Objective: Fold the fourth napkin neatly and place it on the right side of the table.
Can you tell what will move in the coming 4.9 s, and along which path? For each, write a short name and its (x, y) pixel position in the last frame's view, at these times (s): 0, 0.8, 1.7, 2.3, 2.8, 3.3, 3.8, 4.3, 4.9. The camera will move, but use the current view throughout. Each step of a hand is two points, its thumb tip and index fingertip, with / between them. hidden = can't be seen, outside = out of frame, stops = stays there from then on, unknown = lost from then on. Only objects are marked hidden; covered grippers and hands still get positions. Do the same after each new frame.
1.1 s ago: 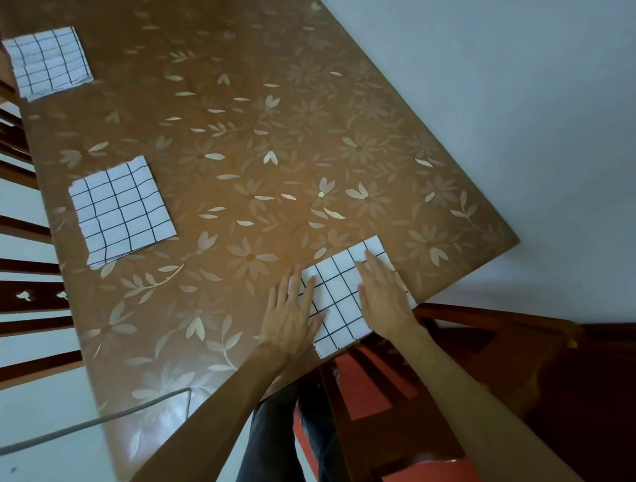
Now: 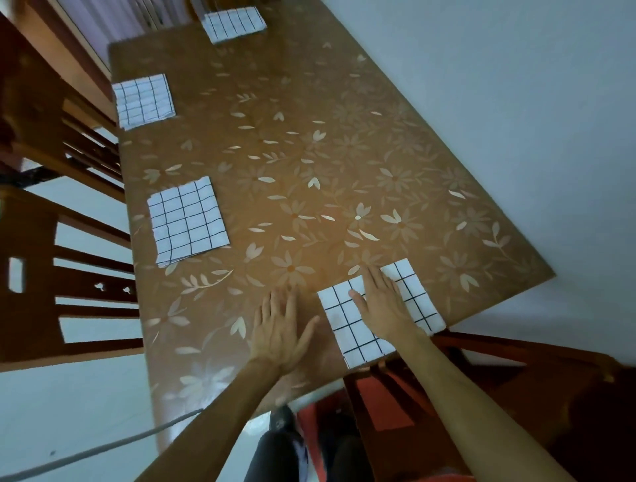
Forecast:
folded white checked napkin: (188, 221) (188, 221) (183, 218) (166, 227) (169, 225) (170, 226) (166, 223) (170, 224) (172, 224)
left hand: (315, 315)/(292, 289) (84, 292)/(91, 277) (160, 249)/(152, 243) (144, 258)/(141, 245) (162, 241)/(153, 227) (166, 245)/(153, 227) (155, 242)/(139, 226) (165, 240)/(148, 223) (176, 239)/(159, 217)
right hand: (353, 288)/(364, 263) (133, 282)/(156, 266) (208, 234)/(218, 218) (200, 242)/(201, 227) (179, 232)/(185, 214) (180, 235)/(187, 212) (188, 217)/(201, 204) (197, 216)/(203, 199) (178, 229)/(185, 206)

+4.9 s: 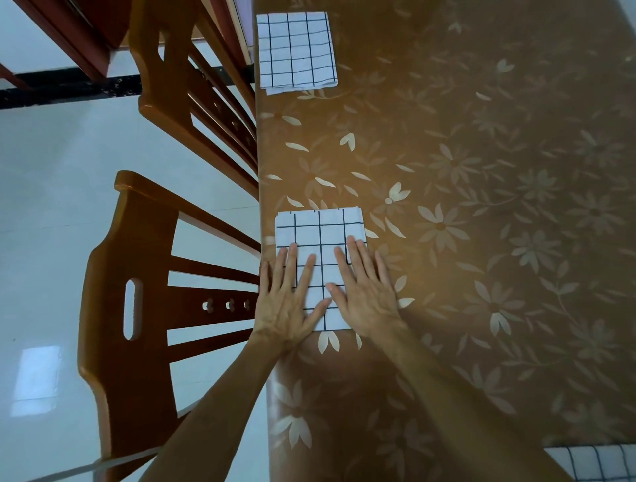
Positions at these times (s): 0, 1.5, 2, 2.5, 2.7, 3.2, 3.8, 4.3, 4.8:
folded white checked napkin: (296, 52) (296, 52) (296, 52) (296, 52) (296, 52) (296, 52) (297, 52) (310, 53) (308, 51)
left hand: (326, 296)/(307, 254) outside/(3, 245) (52, 136)/(70, 96) outside/(102, 11) outside outside (290, 17)/(303, 18) (301, 12)/(306, 16) (293, 11)/(306, 13)
right hand: (331, 282)/(343, 247) (82, 327)/(136, 285) (128, 171)/(168, 150) (144, 45)/(181, 46) (138, 6)/(182, 30) (223, 9)/(260, 22) (292, 61)/(312, 76) (306, 66)/(324, 79) (297, 65)/(318, 78)

